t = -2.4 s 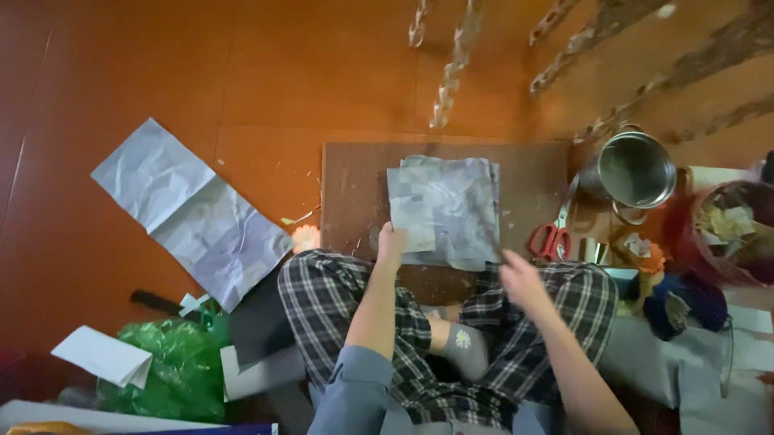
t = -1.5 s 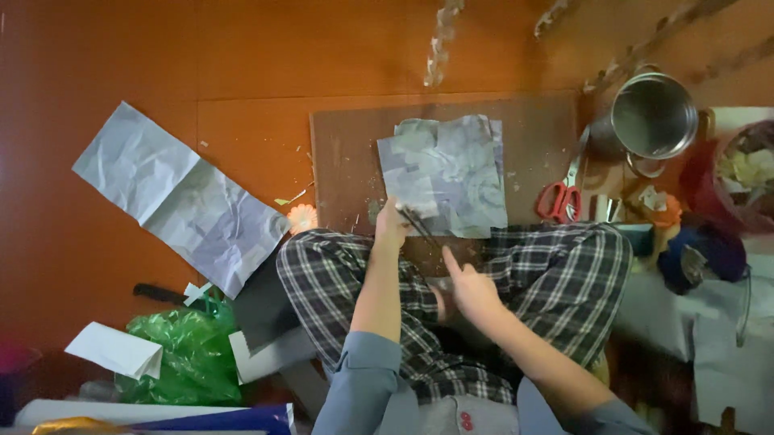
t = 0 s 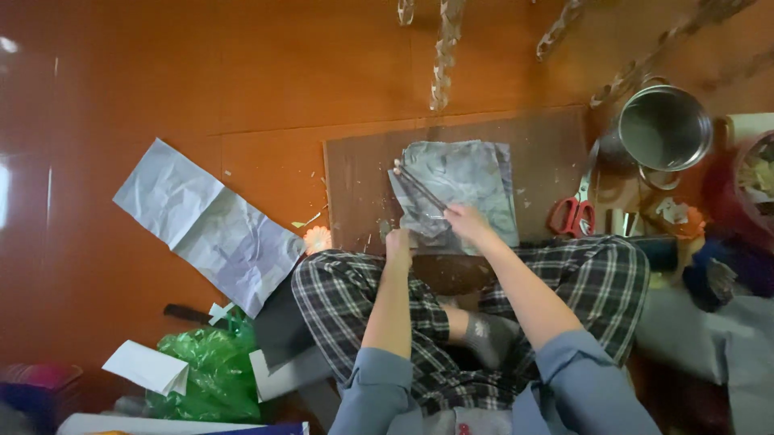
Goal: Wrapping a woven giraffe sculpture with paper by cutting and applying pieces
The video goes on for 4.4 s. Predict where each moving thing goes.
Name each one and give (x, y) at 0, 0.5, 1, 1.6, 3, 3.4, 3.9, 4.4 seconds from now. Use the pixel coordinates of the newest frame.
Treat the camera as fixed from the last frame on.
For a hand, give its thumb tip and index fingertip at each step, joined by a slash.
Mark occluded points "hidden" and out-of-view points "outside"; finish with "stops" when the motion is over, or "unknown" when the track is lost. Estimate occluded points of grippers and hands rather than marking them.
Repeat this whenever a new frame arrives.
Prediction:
dark chopsticks: (426, 191) (423, 199) (438, 199) (448, 214) (550, 218) (529, 187) (659, 166) (669, 170)
left hand: (410, 253)/(405, 242) (409, 249)/(404, 241) (398, 223)/(395, 229) (402, 236)/(399, 232) (409, 256)/(398, 242) (411, 254)/(397, 236) (409, 227)/(395, 226) (415, 226)/(412, 221)
right hand: (445, 211)/(446, 208) (448, 238)/(437, 210) (472, 250)/(461, 219) (475, 239)/(469, 233) (576, 240)/(570, 238) (542, 208)/(543, 200) (690, 184)/(649, 168) (468, 246)/(450, 258)

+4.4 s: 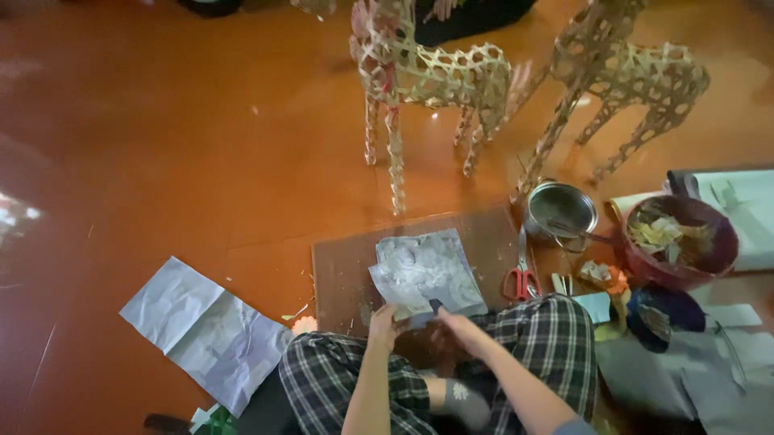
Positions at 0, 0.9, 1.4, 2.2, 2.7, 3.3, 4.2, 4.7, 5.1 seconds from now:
grey paper sheet: (422, 275) (411, 287) (412, 290) (412, 293) (412, 290) (415, 288) (407, 286) (403, 288) (413, 289)
stack of grey paper: (428, 274) (428, 274) (428, 274) (428, 274) (428, 274) (428, 274) (428, 274) (428, 274) (404, 307)
left hand: (398, 302)/(396, 302) (394, 311)/(397, 306) (398, 315)/(399, 311) (397, 320)/(399, 313) (404, 313)/(396, 316) (408, 312)/(401, 324) (381, 309)/(375, 324) (392, 321)/(379, 316) (388, 344)/(360, 331)
right hand: (440, 307)/(429, 324) (422, 326)/(419, 333) (422, 329)/(421, 343) (419, 332)/(415, 339) (404, 323)/(420, 328) (447, 297)/(420, 309) (418, 307)/(417, 306) (431, 297)/(417, 294) (446, 264)/(421, 266)

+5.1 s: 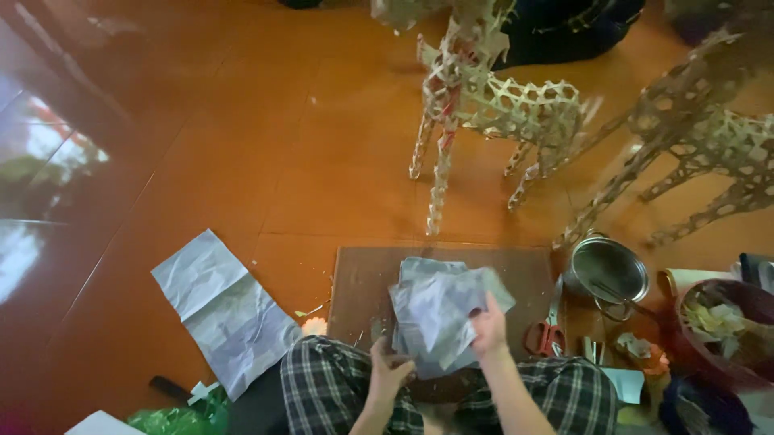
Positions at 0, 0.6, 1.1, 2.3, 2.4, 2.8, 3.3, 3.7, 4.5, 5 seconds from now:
grey paper sheet: (447, 308) (517, 279) (582, 277) (589, 307) (613, 316) (507, 282) (506, 284) (440, 284) (435, 289) (443, 288)
woven bamboo giraffe: (498, 106) (498, 106) (498, 106) (373, 220) (376, 256) (384, 287) (387, 288) (382, 289) (392, 291) (390, 294)
stack of grey paper: (433, 324) (446, 312) (451, 323) stops
left hand: (412, 358)/(384, 337) (434, 243)/(434, 251) (434, 245)/(437, 244) (386, 239)/(377, 228) (392, 268)/(386, 261) (429, 317)/(432, 300) (408, 337)/(399, 313) (401, 318)/(399, 301) (399, 275)/(394, 280) (401, 278)/(396, 278)
right hand: (487, 291)/(460, 287) (546, 285)/(530, 274) (627, 291)/(622, 273) (620, 324)/(612, 306) (596, 325)/(626, 324) (494, 298)/(482, 306) (477, 294)/(474, 294) (408, 355)/(412, 291) (487, 269)/(490, 257) (507, 254)/(506, 260)

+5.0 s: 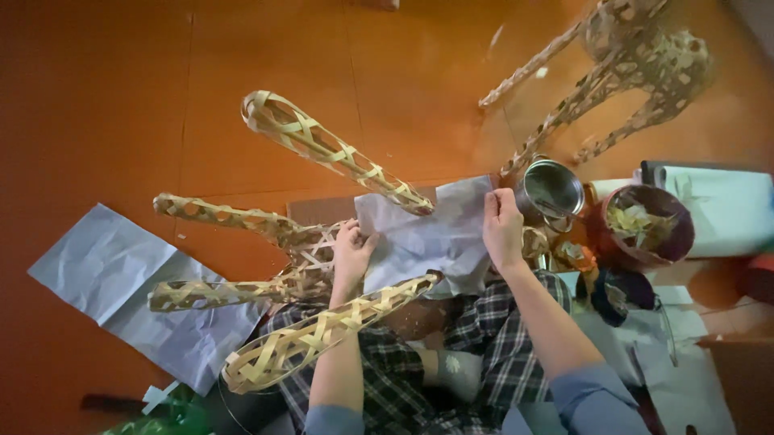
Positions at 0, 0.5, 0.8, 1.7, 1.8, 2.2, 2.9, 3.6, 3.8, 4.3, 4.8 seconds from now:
grey paper sheet: (427, 237) (420, 239) (417, 235) (410, 238) (410, 234) (408, 215) (402, 214) (406, 195) (408, 195) (400, 198) (401, 208)
woven bamboo giraffe: (363, 251) (364, 249) (365, 247) (367, 249) (367, 244) (366, 239) (363, 241) (354, 227) (356, 227) (351, 233) (350, 238)
left hand: (378, 233)/(372, 235) (377, 231)/(366, 237) (366, 229)/(361, 221) (386, 193)/(384, 183) (382, 189)/(379, 177) (357, 226)/(345, 215) (371, 244)/(361, 231) (371, 243)/(373, 230) (370, 245)/(370, 232) (378, 247)/(377, 244) (378, 246)/(377, 241)
right hand: (491, 193)/(488, 200) (454, 231)/(451, 227) (426, 263)/(421, 225) (421, 259)/(423, 223) (420, 258)/(423, 221) (416, 240)/(419, 204) (415, 237)/(416, 203) (417, 214)/(416, 185) (418, 213)/(417, 186) (415, 218)/(414, 187) (412, 232)/(415, 196)

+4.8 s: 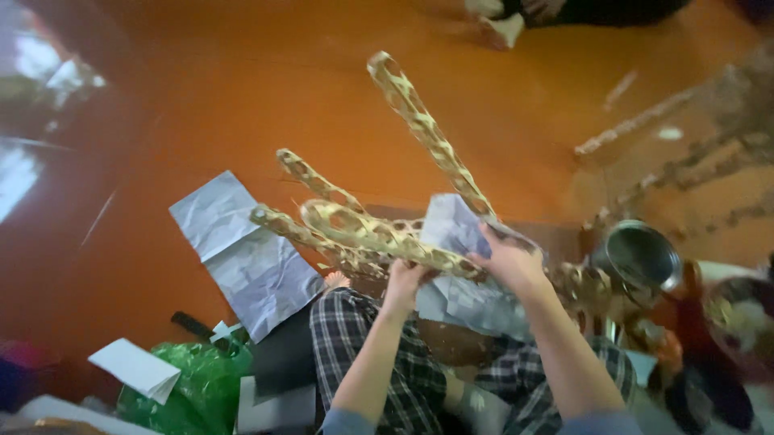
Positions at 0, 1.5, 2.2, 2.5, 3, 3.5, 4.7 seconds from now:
grey paper sheet: (463, 230) (480, 248) (474, 248) (475, 232) (481, 215) (471, 221) (465, 253)
woven bamboo giraffe: (411, 248) (430, 250) (427, 251) (424, 243) (429, 237) (424, 240) (427, 255)
left hand: (434, 260)/(434, 256) (475, 241)/(480, 233) (462, 228)/(458, 236) (442, 216)/(442, 210) (456, 265)/(458, 229) (479, 270)/(466, 240) (429, 245)/(434, 237)
right hand: (468, 254)/(480, 223) (470, 277)/(483, 239) (475, 268)/(487, 234) (482, 246)/(494, 221) (496, 213)/(500, 197) (491, 216)/(496, 203) (490, 265)/(499, 234)

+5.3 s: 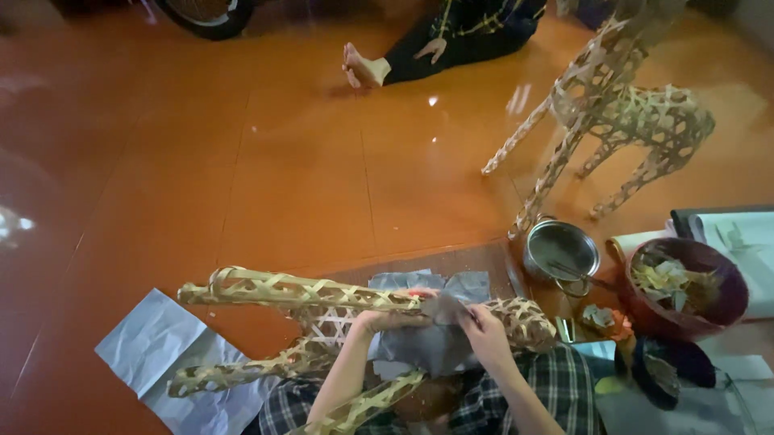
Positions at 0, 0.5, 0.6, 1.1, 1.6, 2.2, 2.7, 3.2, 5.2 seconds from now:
grey paper sheet: (435, 337) (435, 336) (435, 336) (423, 333) (420, 338) (416, 336) (335, 339) (328, 345) (328, 333)
woven bamboo giraffe: (369, 329) (368, 332) (367, 332) (367, 329) (366, 328) (360, 342) (307, 360) (303, 367) (306, 360)
left hand: (430, 323)/(441, 303) (437, 322)/(428, 296) (438, 321)/(429, 298) (439, 317)/(432, 305) (433, 315)/(437, 283) (413, 317)/(401, 302) (284, 313)/(298, 285) (289, 309)/(293, 287) (290, 297)/(285, 287)
right hand: (459, 315)/(452, 313) (454, 300)/(454, 309) (451, 302)/(453, 307) (435, 339)/(439, 307) (430, 315)/(425, 293) (473, 313)/(465, 297) (437, 375)/(432, 366) (398, 320)/(403, 303) (393, 335)/(393, 323)

